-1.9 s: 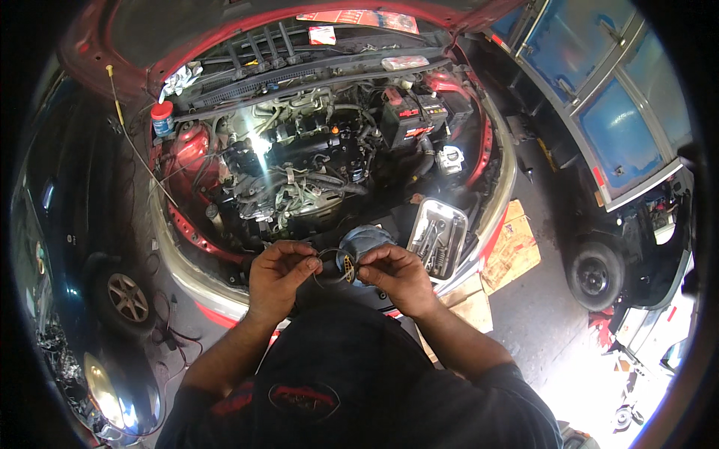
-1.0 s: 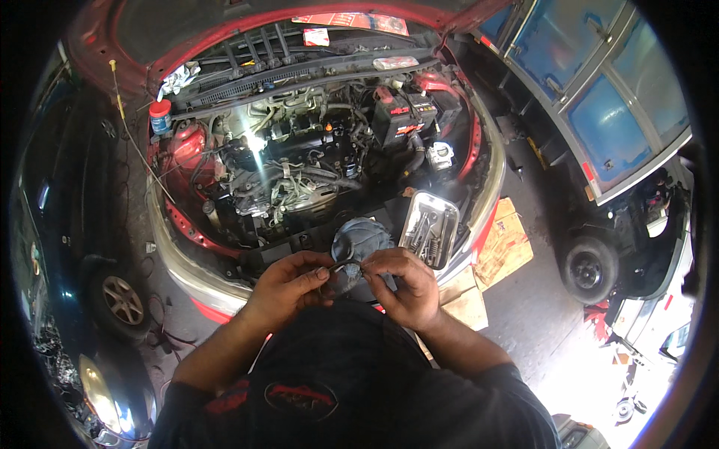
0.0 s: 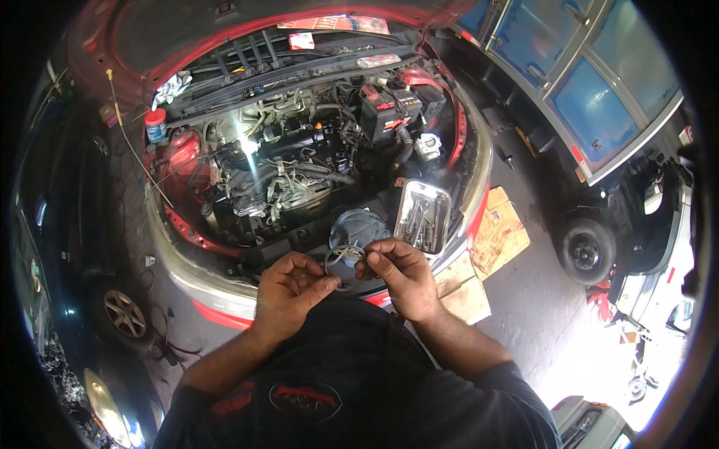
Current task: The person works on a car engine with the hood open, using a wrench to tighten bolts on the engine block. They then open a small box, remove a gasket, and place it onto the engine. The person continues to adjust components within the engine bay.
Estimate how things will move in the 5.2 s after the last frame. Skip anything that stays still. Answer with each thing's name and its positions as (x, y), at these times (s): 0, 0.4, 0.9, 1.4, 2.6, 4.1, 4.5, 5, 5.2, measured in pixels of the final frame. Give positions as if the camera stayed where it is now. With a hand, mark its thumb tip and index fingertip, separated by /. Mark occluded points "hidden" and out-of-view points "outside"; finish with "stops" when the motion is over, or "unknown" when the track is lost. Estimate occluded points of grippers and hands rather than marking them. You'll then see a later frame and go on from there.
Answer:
round rubber gasket ring: (346, 266) (353, 263) (363, 274) (359, 286) (363, 272) (294, 159) (322, 114) (326, 121) (328, 122)
left hand: (327, 283)/(319, 270) (332, 275)/(331, 257) (332, 305)/(341, 298) (332, 316)/(338, 313) (336, 277)/(340, 265) (296, 155)/(294, 156) (319, 108)/(318, 106) (321, 115)/(321, 114) (322, 118)/(321, 117)
right hand: (372, 257)/(365, 253) (377, 270)/(373, 260) (385, 293)/(385, 281) (379, 304)/(380, 296) (378, 280)/(384, 263) (439, 185)/(448, 173) stops

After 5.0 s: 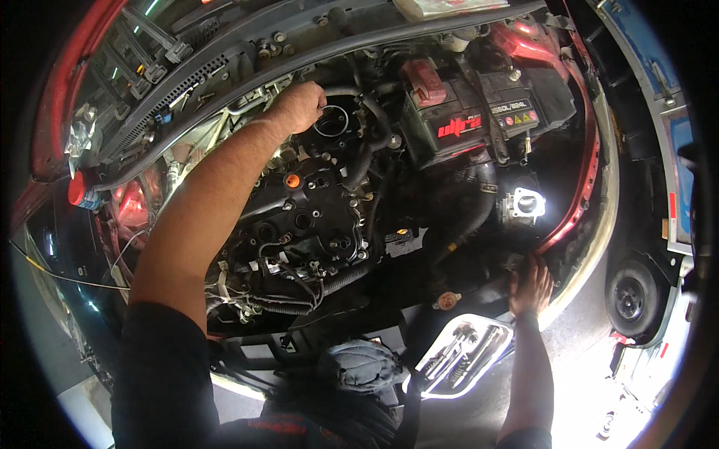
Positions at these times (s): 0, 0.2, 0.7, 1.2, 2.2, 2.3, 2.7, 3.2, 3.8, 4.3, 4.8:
round rubber gasket ring: (330, 120) (339, 116) (331, 130) (328, 129) (322, 130) (321, 129) (320, 129) (330, 123) (316, 102) (333, 122) (326, 130)
left hand: (319, 111)/(320, 104) (325, 111)/(324, 105) (315, 123)/(315, 117) (317, 121)/(316, 113) (291, 112)/(296, 111) (288, 113)/(294, 112) (312, 119)/(309, 110) (330, 117)/(325, 103) (312, 104)/(310, 90) (322, 133)/(323, 126) (320, 141)/(321, 139)

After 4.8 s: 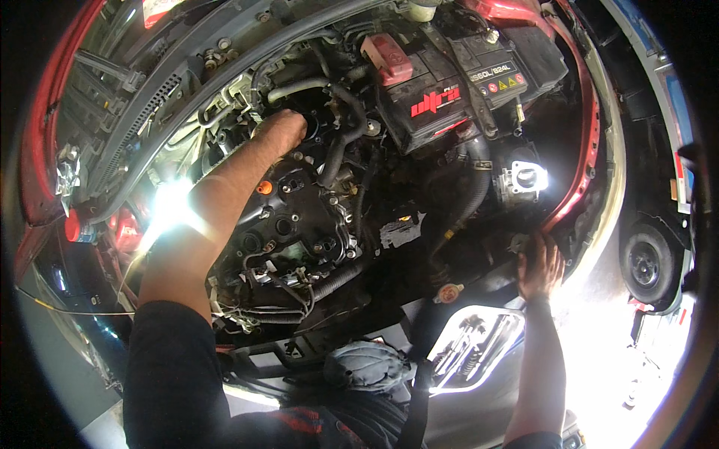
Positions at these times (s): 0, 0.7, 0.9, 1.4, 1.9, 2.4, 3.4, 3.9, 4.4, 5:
left hand: (298, 140)/(299, 137) (294, 119)/(295, 111) (291, 117)/(293, 111) (286, 114)/(290, 109) (299, 139)/(290, 118) (308, 139)/(295, 117) (310, 141)/(309, 113) (287, 125)/(291, 112) (278, 119)/(280, 109) (266, 107)/(272, 108)
right hand: (523, 253)/(542, 232) (524, 252)/(541, 231) (526, 253)/(542, 232) (524, 253)/(541, 231) (524, 252)/(541, 230) (524, 252)/(540, 229) (524, 253)/(541, 231) (507, 253)/(529, 230) stops

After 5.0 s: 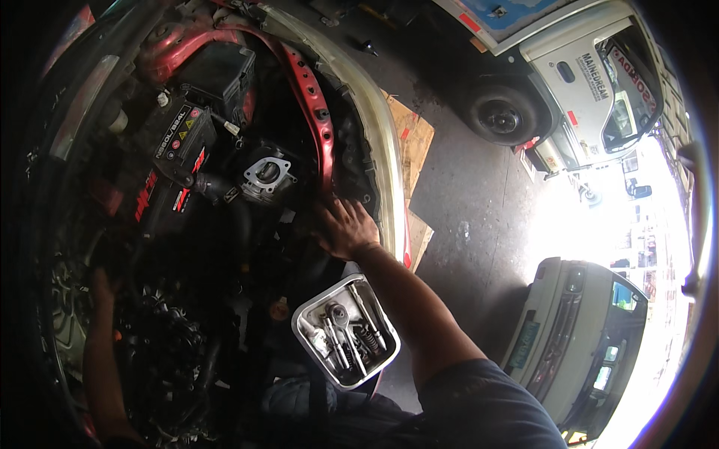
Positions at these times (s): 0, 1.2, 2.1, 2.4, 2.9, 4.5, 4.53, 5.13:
left hand: (100, 264)/(104, 260) (123, 280)/(112, 264) (119, 274)/(111, 256) (112, 264)/(111, 257) (111, 259)/(110, 257) (107, 281)/(106, 273) (109, 286)/(107, 277) (117, 283)/(109, 271)
right hand: (314, 235)/(319, 202) (332, 223)/(329, 194) stops

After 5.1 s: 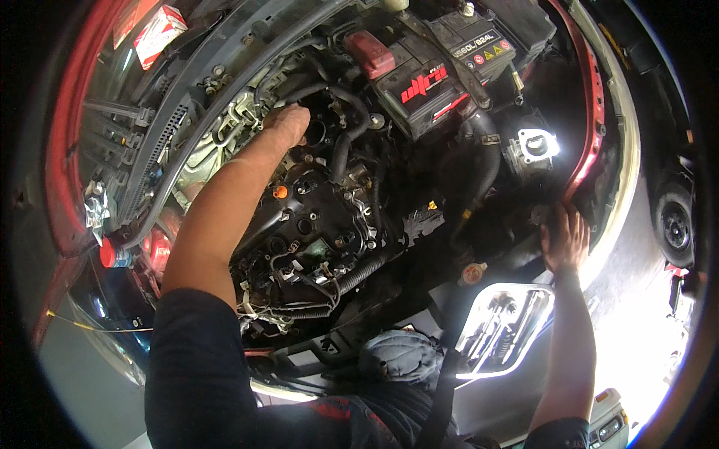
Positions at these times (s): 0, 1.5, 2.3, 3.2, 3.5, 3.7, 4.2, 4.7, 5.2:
left hand: (298, 144)/(294, 129) (315, 144)/(298, 117) (322, 130)/(297, 112) (304, 141)/(309, 124) (299, 140)/(308, 130) (299, 135)/(312, 121) (298, 138)/(318, 114) (302, 126)/(314, 115) (296, 128)/(301, 122)

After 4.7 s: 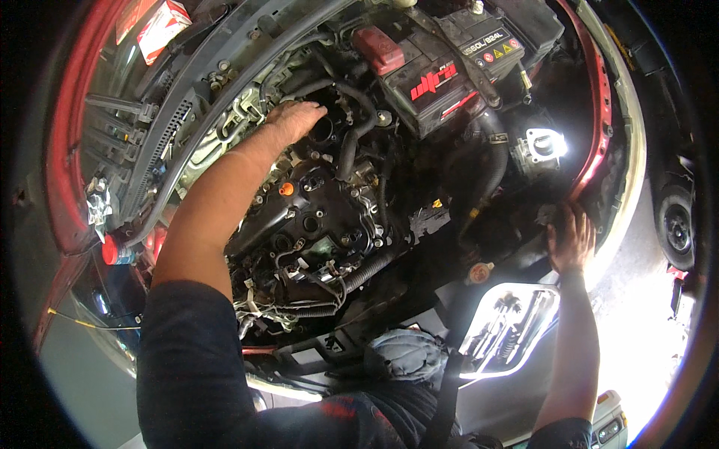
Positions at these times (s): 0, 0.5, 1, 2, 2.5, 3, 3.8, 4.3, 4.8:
left hand: (307, 123)/(320, 111) (302, 124)/(306, 118) (300, 120)/(301, 118) (305, 119)/(303, 113) (323, 137)/(324, 117) (324, 143)/(330, 118) (315, 137)/(304, 114) (326, 129)/(305, 105) (305, 142)/(300, 119)

